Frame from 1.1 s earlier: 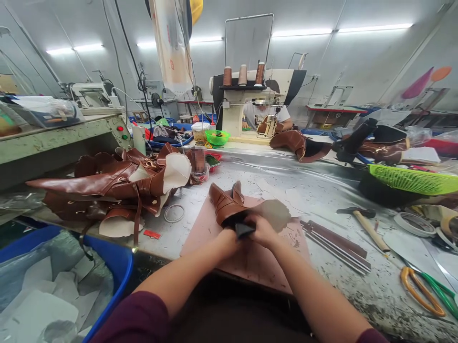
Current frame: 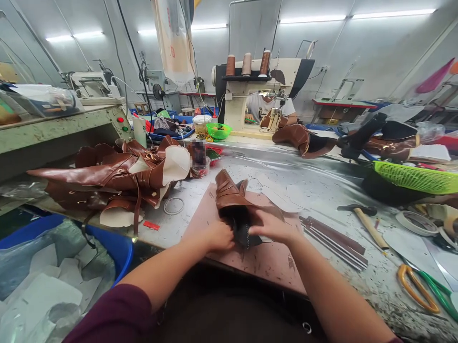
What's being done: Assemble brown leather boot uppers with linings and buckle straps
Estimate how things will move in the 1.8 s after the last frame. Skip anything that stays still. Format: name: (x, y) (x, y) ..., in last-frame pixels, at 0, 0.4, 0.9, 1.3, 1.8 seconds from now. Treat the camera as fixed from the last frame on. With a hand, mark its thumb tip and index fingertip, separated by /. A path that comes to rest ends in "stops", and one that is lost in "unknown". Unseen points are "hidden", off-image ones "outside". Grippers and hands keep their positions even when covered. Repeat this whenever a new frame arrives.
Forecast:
brown leather boot upper with black lining: (236, 203) (242, 203) (244, 199) (244, 197) (245, 194)
left hand: (236, 237)/(236, 233) (248, 262)/(250, 229) (260, 257)/(260, 228) (271, 249)/(270, 230) (274, 229)/(276, 219)
right hand: (247, 233)/(241, 209) (275, 220)/(275, 223) (275, 219)/(278, 220) (276, 217)/(279, 218) (286, 228)/(277, 226)

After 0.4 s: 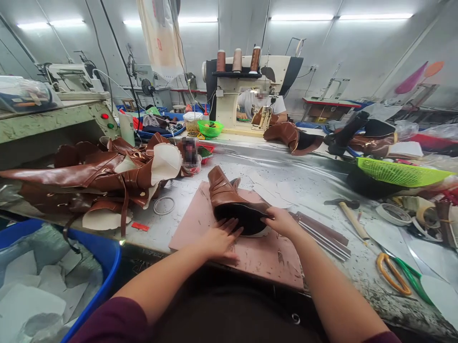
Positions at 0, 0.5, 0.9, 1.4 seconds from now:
brown leather boot upper with black lining: (233, 202) (235, 198) (235, 196) (236, 193)
left hand: (239, 261)/(241, 228) (251, 255)/(251, 226) (261, 247)/(260, 228) (264, 227)/(267, 217)
right hand: (265, 218)/(266, 221) (265, 217)/(268, 218) (266, 215)/(269, 216) (276, 226)/(267, 223)

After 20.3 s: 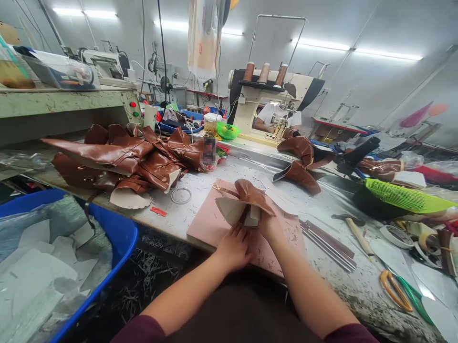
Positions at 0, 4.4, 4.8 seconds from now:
brown leather boot upper with white toe lining: (247, 201) hidden (279, 208)

